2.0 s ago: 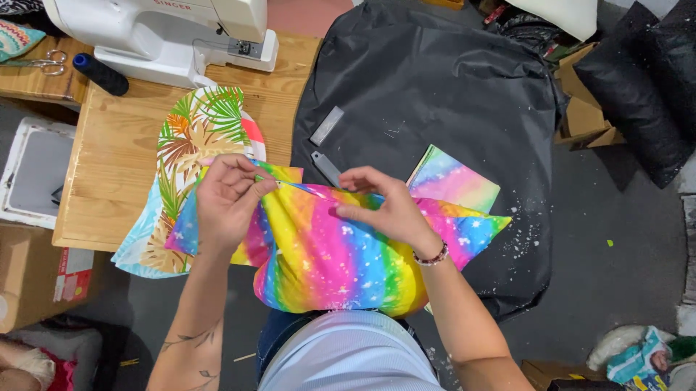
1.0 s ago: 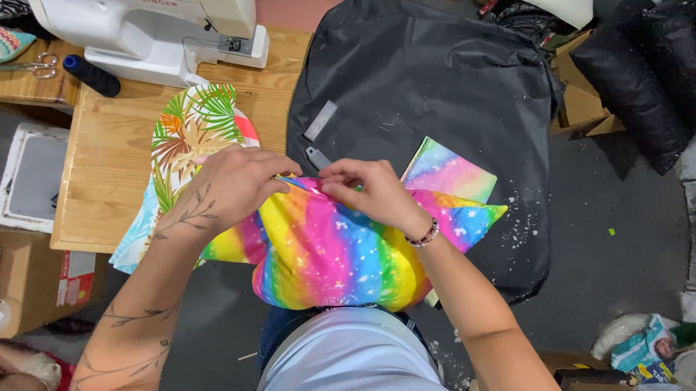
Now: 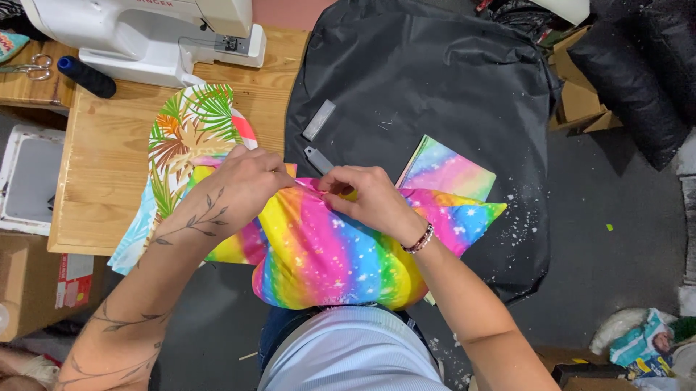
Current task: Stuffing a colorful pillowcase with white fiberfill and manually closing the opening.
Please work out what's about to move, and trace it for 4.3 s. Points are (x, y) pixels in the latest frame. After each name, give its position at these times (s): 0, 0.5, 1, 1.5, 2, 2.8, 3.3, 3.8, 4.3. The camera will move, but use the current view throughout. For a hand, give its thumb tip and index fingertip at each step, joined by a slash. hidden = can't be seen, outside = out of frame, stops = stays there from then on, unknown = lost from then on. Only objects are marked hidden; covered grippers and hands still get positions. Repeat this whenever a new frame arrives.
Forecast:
left hand: (271, 200)/(286, 187) (276, 201)/(288, 186) (284, 203)/(292, 183) (290, 185)/(300, 182) (292, 198)/(297, 186) (311, 194)/(310, 196) (305, 181)/(303, 186) (302, 186)/(304, 188) (300, 191)/(301, 193)
right hand: (324, 197)/(319, 191) (335, 204)/(328, 195) (352, 208)/(319, 209) (355, 216)/(317, 206) (354, 215)/(317, 207) (359, 179)/(349, 153) (380, 132)/(385, 130) (331, 197)/(325, 190) (316, 200)/(316, 199)

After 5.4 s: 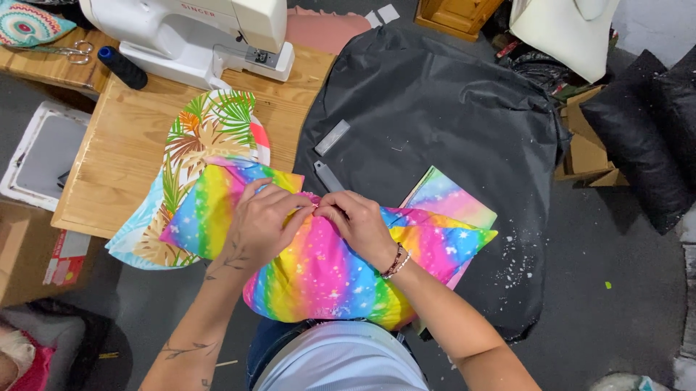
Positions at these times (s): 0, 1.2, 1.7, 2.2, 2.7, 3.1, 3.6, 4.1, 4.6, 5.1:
rainbow-striped stuffed pillow: (339, 261) (342, 265) (341, 265) (350, 273) (345, 288) outside outside outside outside outside
left hand: (307, 210)/(308, 206) (318, 218)/(320, 226) (304, 195)/(314, 189) (305, 321)/(283, 246) (301, 295)/(288, 254) (417, 307)/(408, 259) outside outside outside outside
right hand: (316, 207)/(319, 210) (324, 218)/(326, 221) (330, 227)/(337, 177) (441, 312)/(474, 244) (381, 331)/(412, 290) outside outside outside outside outside

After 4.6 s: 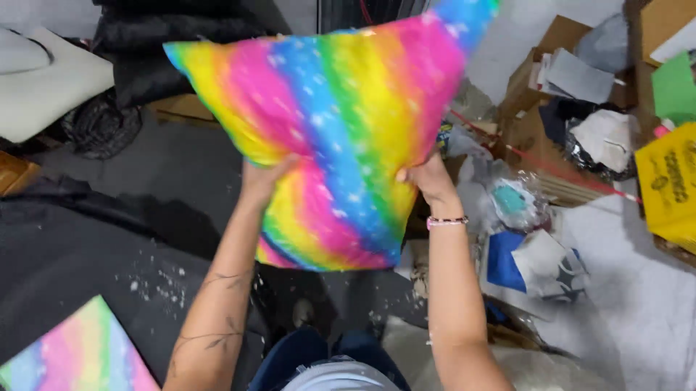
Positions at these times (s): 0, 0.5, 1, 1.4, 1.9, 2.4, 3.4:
rainbow-striped stuffed pillow: (339, 147) (336, 11) (229, 32) (180, 7) outside outside outside
left hand: (296, 159)/(272, 131) (255, 2)/outside outside outside outside outside outside
right hand: (369, 184)/(385, 135) (361, 11)/outside (263, 33)/outside (242, 6)/outside outside outside outside

